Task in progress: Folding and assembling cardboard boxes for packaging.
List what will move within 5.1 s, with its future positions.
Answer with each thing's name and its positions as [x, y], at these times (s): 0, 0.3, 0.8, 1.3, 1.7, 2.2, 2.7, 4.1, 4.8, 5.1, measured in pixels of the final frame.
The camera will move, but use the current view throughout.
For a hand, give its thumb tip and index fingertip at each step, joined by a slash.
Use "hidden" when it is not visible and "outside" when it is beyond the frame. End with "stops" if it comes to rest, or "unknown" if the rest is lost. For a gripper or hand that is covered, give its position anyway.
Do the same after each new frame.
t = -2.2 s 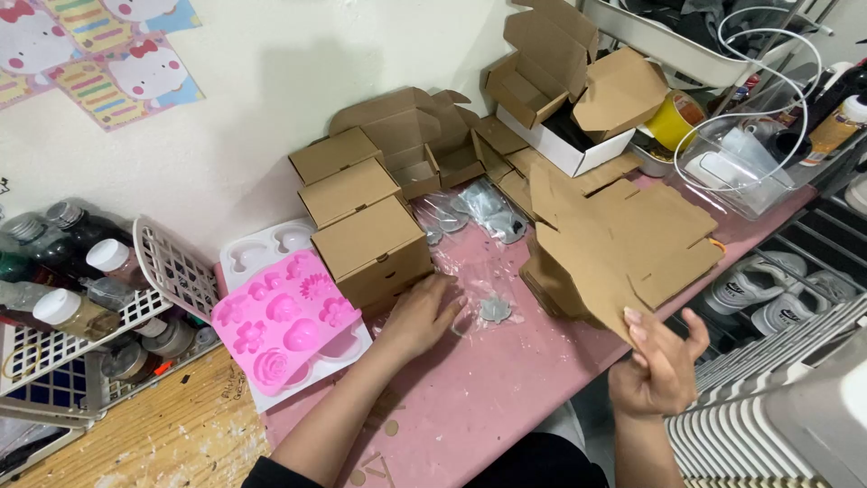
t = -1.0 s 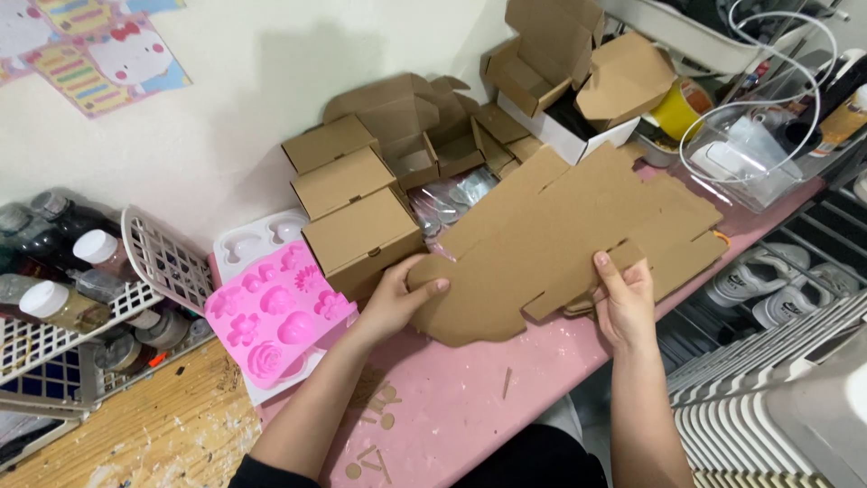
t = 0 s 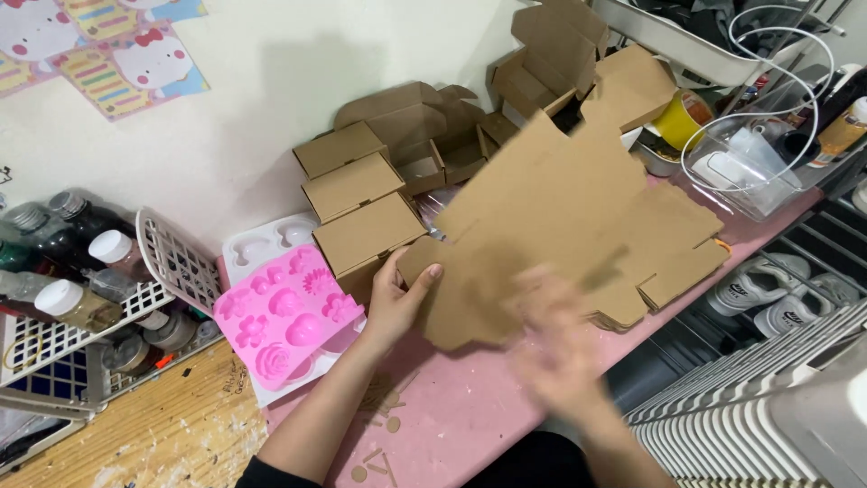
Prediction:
brown cardboard box blank: [535, 230] [537, 263] [528, 274] [531, 275] [526, 279] [534, 280] [543, 286] [535, 270] [537, 261] [517, 262]
left hand: [436, 269]/[431, 252] [439, 270]/[440, 256] [440, 276]/[439, 263] [437, 281]/[437, 265] [444, 285]/[444, 268] [450, 298]/[449, 276] [439, 293]/[435, 269] [487, 298]/[500, 273] [416, 334]/[400, 344] [449, 341]/[443, 303]
right hand: [513, 352]/[523, 308] [629, 248]/[662, 210] [617, 282]/[619, 272] [594, 296]/[604, 280] [596, 284]/[612, 272] [610, 274]/[639, 261] [661, 276]/[645, 249] [552, 311]/[542, 294] [591, 315]/[583, 286] [571, 326]/[574, 297]

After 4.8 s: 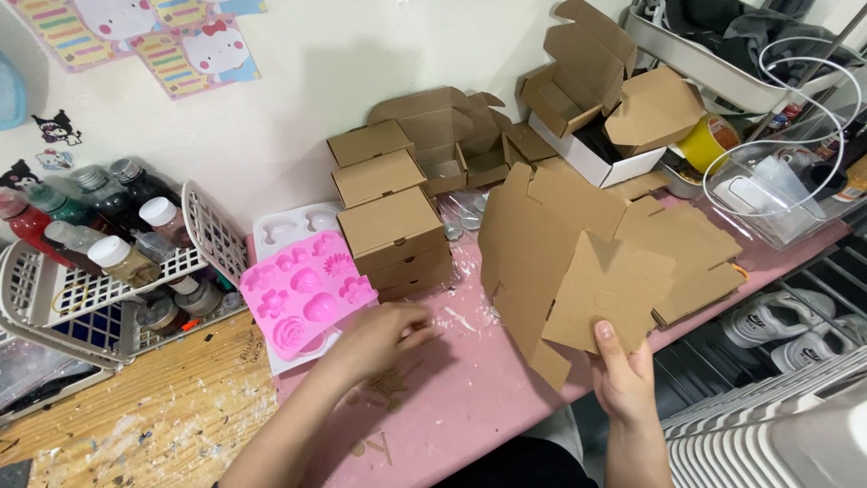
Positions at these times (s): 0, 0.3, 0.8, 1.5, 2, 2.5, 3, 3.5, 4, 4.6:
brown cardboard box blank: [558, 268] [538, 268] [545, 338] [533, 331] [515, 287] [488, 277] [467, 256] [399, 207] [379, 196] [423, 224]
left hand: [433, 327]/[417, 335] [464, 335]/[462, 298] [523, 357]/[515, 296] [496, 322]/[508, 321] [420, 322]/[421, 301] [442, 290]/[445, 287] [429, 279]/[436, 269] [376, 255]/[375, 243] [370, 256]/[378, 252] [395, 270]/[390, 255]
right hand: [607, 326]/[602, 297] [587, 336]/[592, 307] [566, 404]/[544, 354] [548, 403]/[529, 370] [560, 364]/[551, 348] [529, 393]/[506, 365] [532, 361]/[521, 346] [526, 357]/[518, 340] [537, 345]/[537, 310] [497, 362]/[500, 331]

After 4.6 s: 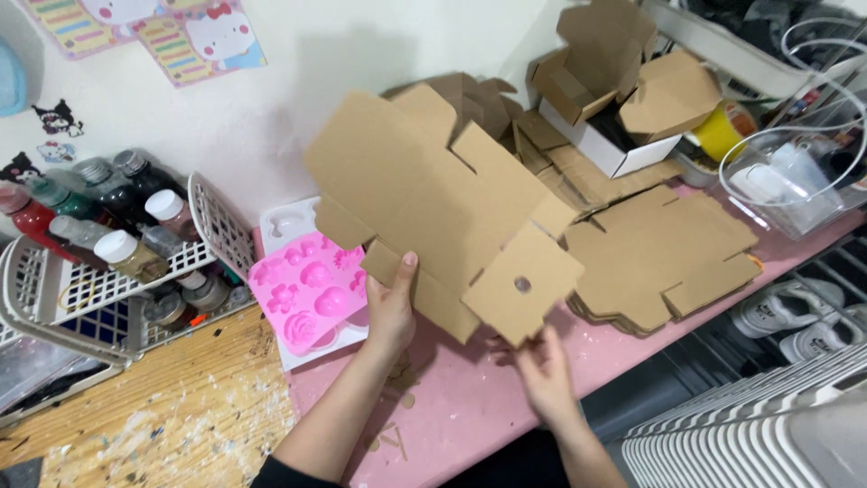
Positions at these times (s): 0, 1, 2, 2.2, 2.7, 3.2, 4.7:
brown cardboard box blank: [436, 210] [503, 253] [521, 284] [537, 313] [545, 326] [559, 317] [549, 321]
left hand: [409, 257]/[402, 241] [469, 288]/[459, 269] [475, 291]/[470, 270] [481, 307]/[483, 290] [489, 318]/[488, 304] [473, 291]/[464, 251] [490, 354]/[479, 317]
right hand: [509, 349]/[512, 319] [598, 334]/[597, 306] [680, 368]/[612, 321] [698, 369]/[641, 275] [643, 369]/[625, 330] [639, 348]/[656, 313] [600, 349]/[614, 323]

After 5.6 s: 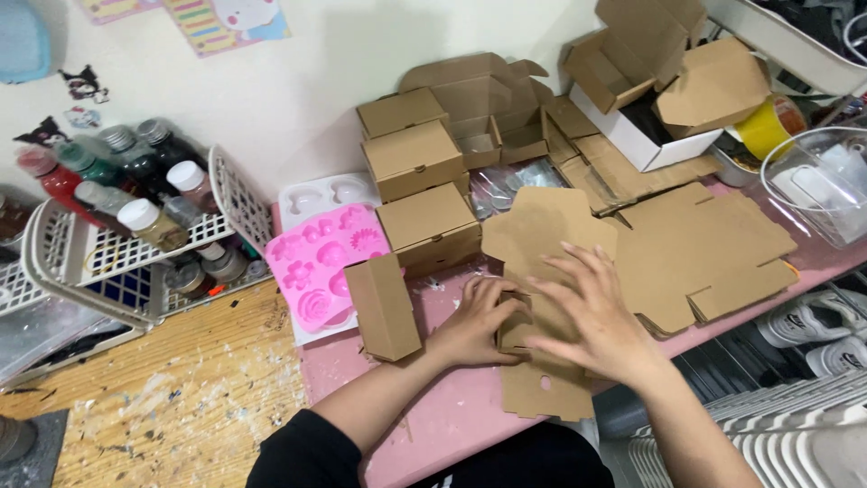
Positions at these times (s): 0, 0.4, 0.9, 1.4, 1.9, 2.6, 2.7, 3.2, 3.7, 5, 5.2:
brown cardboard box blank: [545, 298] [552, 288] [556, 312] [553, 317] [553, 313] [549, 317] [547, 311] [558, 322] [553, 314] [550, 301] [553, 298]
closed brown cardboard box: [383, 308] [381, 312] [426, 239] [435, 220] [428, 206] stops
left hand: [520, 362]/[525, 312] [517, 287]/[515, 282] [525, 366]/[526, 317] [522, 367]/[523, 324] [522, 366]/[524, 316] [521, 355]/[517, 292] [520, 350]/[515, 288] [526, 355]/[522, 276] [517, 351]/[532, 278] [523, 349]/[531, 281] [524, 345]/[525, 274]
right hand: [529, 351]/[529, 285] [400, 334]/[370, 324] [446, 264]/[444, 227] [474, 267]/[448, 181] [422, 267]/[390, 213] [608, 246]/[614, 204] [655, 283]/[654, 247] [614, 377]/[631, 299] [587, 380]/[617, 302] [573, 370]/[622, 295] [625, 383]/[634, 316]

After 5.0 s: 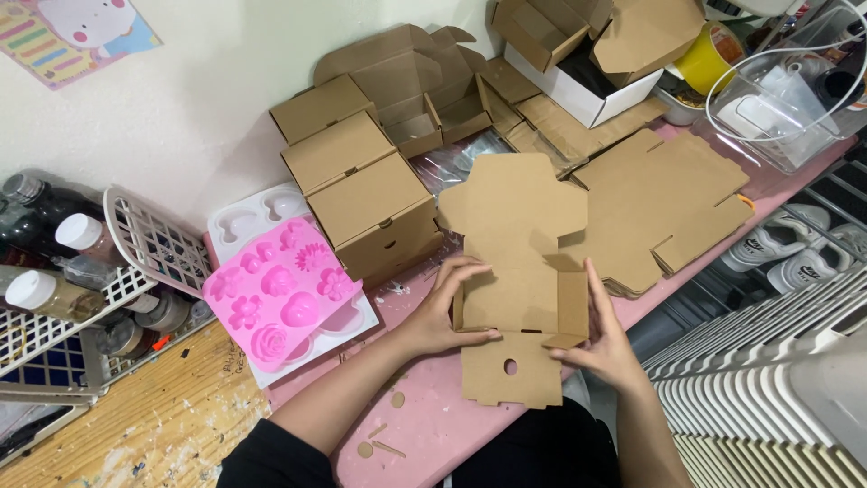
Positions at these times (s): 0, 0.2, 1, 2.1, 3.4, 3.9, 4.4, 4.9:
left hand: [495, 340]/[491, 269] [496, 337]/[484, 263] [494, 334]/[462, 251] [484, 358]/[467, 282] [496, 383]/[472, 257] [498, 377]/[473, 254] [495, 420]/[500, 378] [496, 353]/[490, 331]
right hand: [550, 351]/[586, 263] [602, 358]/[602, 282] [518, 329]/[522, 280] [526, 357]/[536, 299] [485, 354]/[482, 289] [493, 348]/[496, 336] [498, 344]/[500, 335] [526, 311]/[507, 302]

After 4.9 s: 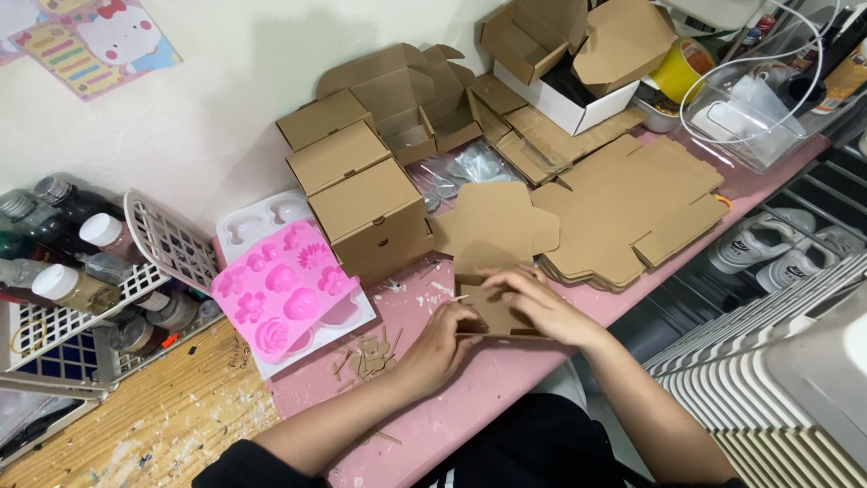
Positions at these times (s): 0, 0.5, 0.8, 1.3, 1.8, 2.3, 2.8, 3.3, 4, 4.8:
brown cardboard box blank: [494, 271] [496, 271] [492, 270] [491, 269] [488, 268] [488, 267] [488, 264] [488, 276] [510, 289] [469, 271]
left hand: [480, 343]/[474, 323] [474, 330]/[465, 315] [466, 319]/[453, 292] [479, 348]/[471, 314] [463, 342]/[470, 324] [478, 341]/[471, 328] [478, 331]/[468, 294] [470, 354]/[461, 276] [492, 386]/[456, 280] [468, 345]/[404, 267]
right hand: [506, 302]/[489, 295] [533, 301]/[534, 276] [546, 309]/[535, 289] [516, 346]/[511, 311] [505, 346]/[512, 333] [504, 342]/[518, 335] [510, 334]/[519, 290] [521, 317]/[525, 275] [560, 309]/[578, 275] [503, 259]/[513, 242]

